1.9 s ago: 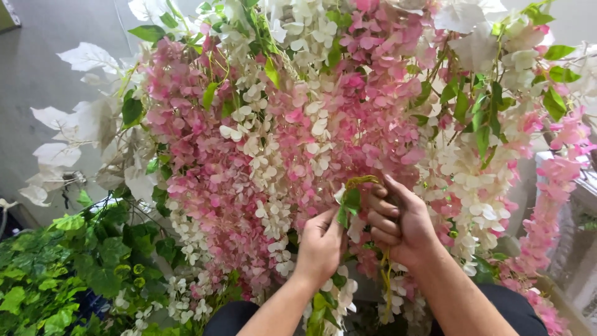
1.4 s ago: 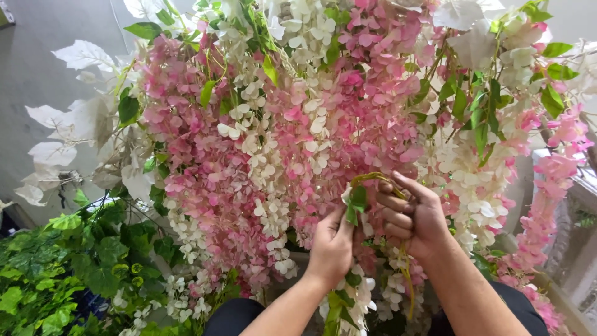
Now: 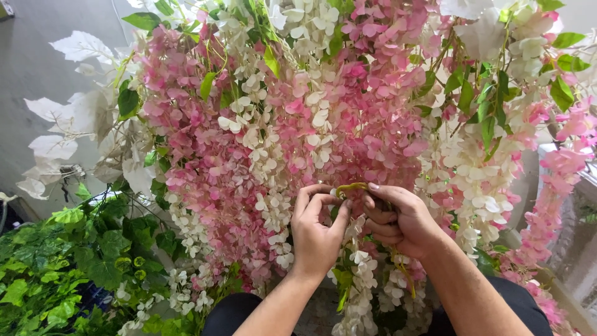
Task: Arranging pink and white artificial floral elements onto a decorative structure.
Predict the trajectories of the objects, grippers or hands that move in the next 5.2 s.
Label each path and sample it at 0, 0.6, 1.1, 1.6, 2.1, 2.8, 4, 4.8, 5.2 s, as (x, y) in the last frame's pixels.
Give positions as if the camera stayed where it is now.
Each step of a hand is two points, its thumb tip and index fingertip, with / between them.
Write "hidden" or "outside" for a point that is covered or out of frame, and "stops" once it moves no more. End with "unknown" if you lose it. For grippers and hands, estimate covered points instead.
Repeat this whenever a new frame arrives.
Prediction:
white artificial wisteria strand with yellow-green stem: (358, 273) (357, 272) (348, 274) (348, 274) (346, 274) (349, 275) (347, 279) (337, 280) (338, 278)
left hand: (346, 202)/(339, 205) (356, 208)/(348, 211) (341, 199)/(340, 192) (338, 195)/(339, 195) (339, 200)/(338, 194) (343, 203)/(338, 193) (341, 205)/(335, 198) (340, 202)/(338, 197) (337, 202)/(333, 199)
right hand: (373, 185)/(368, 203) (372, 182)/(372, 205) (363, 188)/(353, 189) (353, 187)/(354, 182) (356, 193)/(365, 207) (355, 191)/(365, 197) (354, 196)/(369, 206) (355, 196)/(367, 211) (356, 196)/(362, 207)

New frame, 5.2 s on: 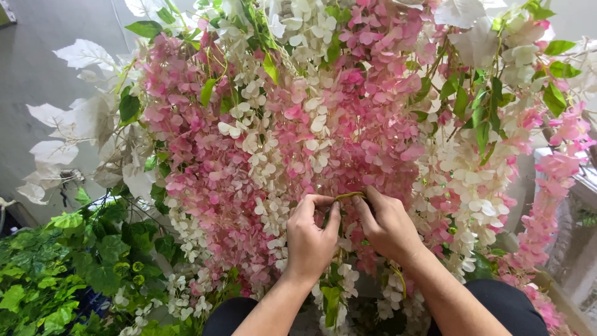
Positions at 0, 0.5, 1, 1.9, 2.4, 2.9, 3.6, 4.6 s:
left hand: (336, 206)/(332, 203) (337, 206)/(334, 198) (340, 207)/(337, 197) (345, 209)/(343, 203) (347, 207)/(348, 200) (347, 210)/(346, 205) (336, 199)/(334, 200) (356, 218)/(341, 203)
right hand: (356, 200)/(361, 211) (356, 200)/(368, 216) (356, 196)/(371, 214) (365, 187)/(359, 210) (378, 186)/(383, 208) (385, 181)/(396, 202) stops

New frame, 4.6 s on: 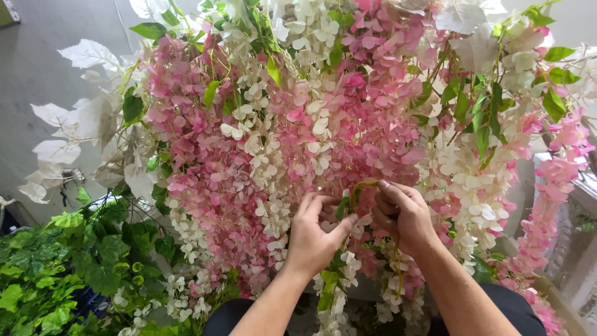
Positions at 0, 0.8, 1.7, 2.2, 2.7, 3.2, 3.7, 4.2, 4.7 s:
left hand: (356, 220)/(341, 205) (340, 208)/(338, 207) (352, 226)/(342, 211) (330, 210)/(334, 208) (350, 219)/(360, 220) (331, 202)/(346, 207) (317, 203)/(335, 206) (315, 195)/(331, 200) (335, 190)/(340, 208)
right hand: (382, 183)/(397, 205) (379, 186)/(393, 207) (382, 184)/(395, 204) (382, 182)/(398, 206) (376, 202)/(389, 216) (361, 193)/(357, 208) (342, 221)/(347, 223) (338, 233)/(341, 233) (348, 211)/(346, 211)

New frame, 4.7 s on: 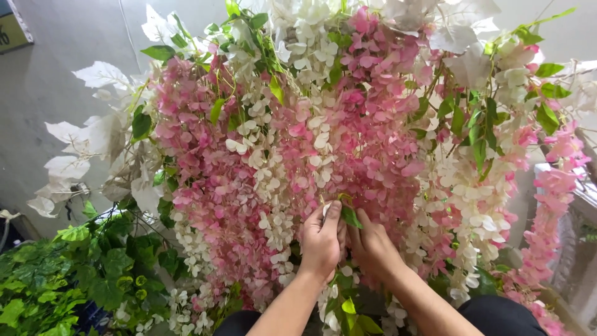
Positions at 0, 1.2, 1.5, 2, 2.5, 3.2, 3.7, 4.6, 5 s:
white artificial wisteria strand with yellow-green stem: (342, 289) (344, 286) (341, 289) (347, 287) (350, 278) (377, 274) (368, 265) (417, 242) (446, 218)
left hand: (337, 204)/(342, 221) (334, 201)/(335, 218) (332, 201)/(327, 221) (336, 199)/(332, 221) (336, 183)/(347, 190) (374, 170)/(383, 169) (330, 171)/(378, 139) (423, 140)/(429, 134) (447, 123)/(448, 116)
right hand: (350, 224)/(349, 223) (346, 229)/(344, 229) (345, 234)/(348, 244) (353, 227)/(352, 247) (362, 211)/(365, 183) (375, 198)/(374, 183) (387, 207)/(380, 221) (445, 150)/(449, 156) (498, 110)/(488, 121)

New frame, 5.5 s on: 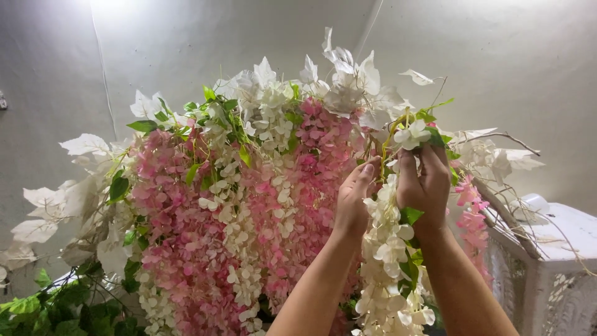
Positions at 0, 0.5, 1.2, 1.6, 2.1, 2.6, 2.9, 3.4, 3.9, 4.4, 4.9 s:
white artificial wisteria strand with yellow-green stem: (387, 238) (396, 213) (405, 199) (405, 197) (407, 203) (413, 196) (427, 193) (546, 168) (572, 185) (519, 198) (522, 197)
left hand: (370, 167)/(378, 158) (381, 180)/(387, 158) (397, 165)/(396, 144) (394, 165)/(393, 147) (393, 171)/(392, 152) (398, 157)/(398, 141) (410, 151)/(412, 135) (539, 91)/(547, 96) (547, 109)/(553, 93) (496, 130)/(504, 115) (502, 133)/(509, 119)
right hand: (410, 149)/(403, 149) (418, 118)/(411, 122) (417, 86)/(404, 82) (408, 92)/(396, 88) (407, 96)/(393, 102) (423, 85)/(406, 99) (438, 71)/(421, 87) outside outside/(580, 33) (520, 49)/(503, 73) (508, 62)/(494, 84)

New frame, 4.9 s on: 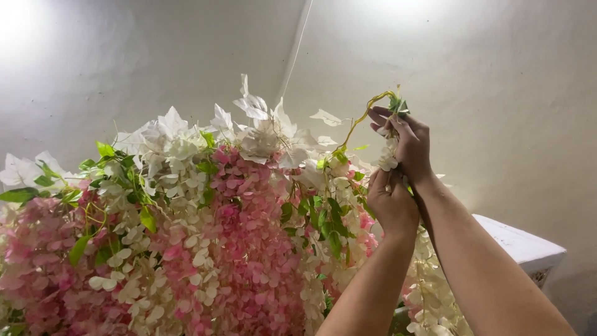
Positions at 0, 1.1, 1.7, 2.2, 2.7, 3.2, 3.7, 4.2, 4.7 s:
white artificial wisteria strand with yellow-green stem: (422, 238) (402, 229) (398, 239) (399, 242) (393, 235) (388, 228) (395, 230) (388, 236) (378, 225)
left hand: (398, 174)/(401, 161) (374, 171)/(375, 159) (369, 182)/(370, 169) (373, 186)/(376, 173) (369, 175)/(370, 163) (369, 166)/(371, 156) (370, 170)/(367, 157) (368, 177)/(365, 166) (334, 148)/(334, 135)
right hand: (386, 113)/(379, 132) (358, 119)/(352, 130) (351, 138)/(357, 136) (360, 135)/(360, 125) (377, 120)/(382, 110) (391, 109)/(394, 92) (372, 110)/(368, 100) (357, 123)/(357, 112) (362, 123)/(356, 116)

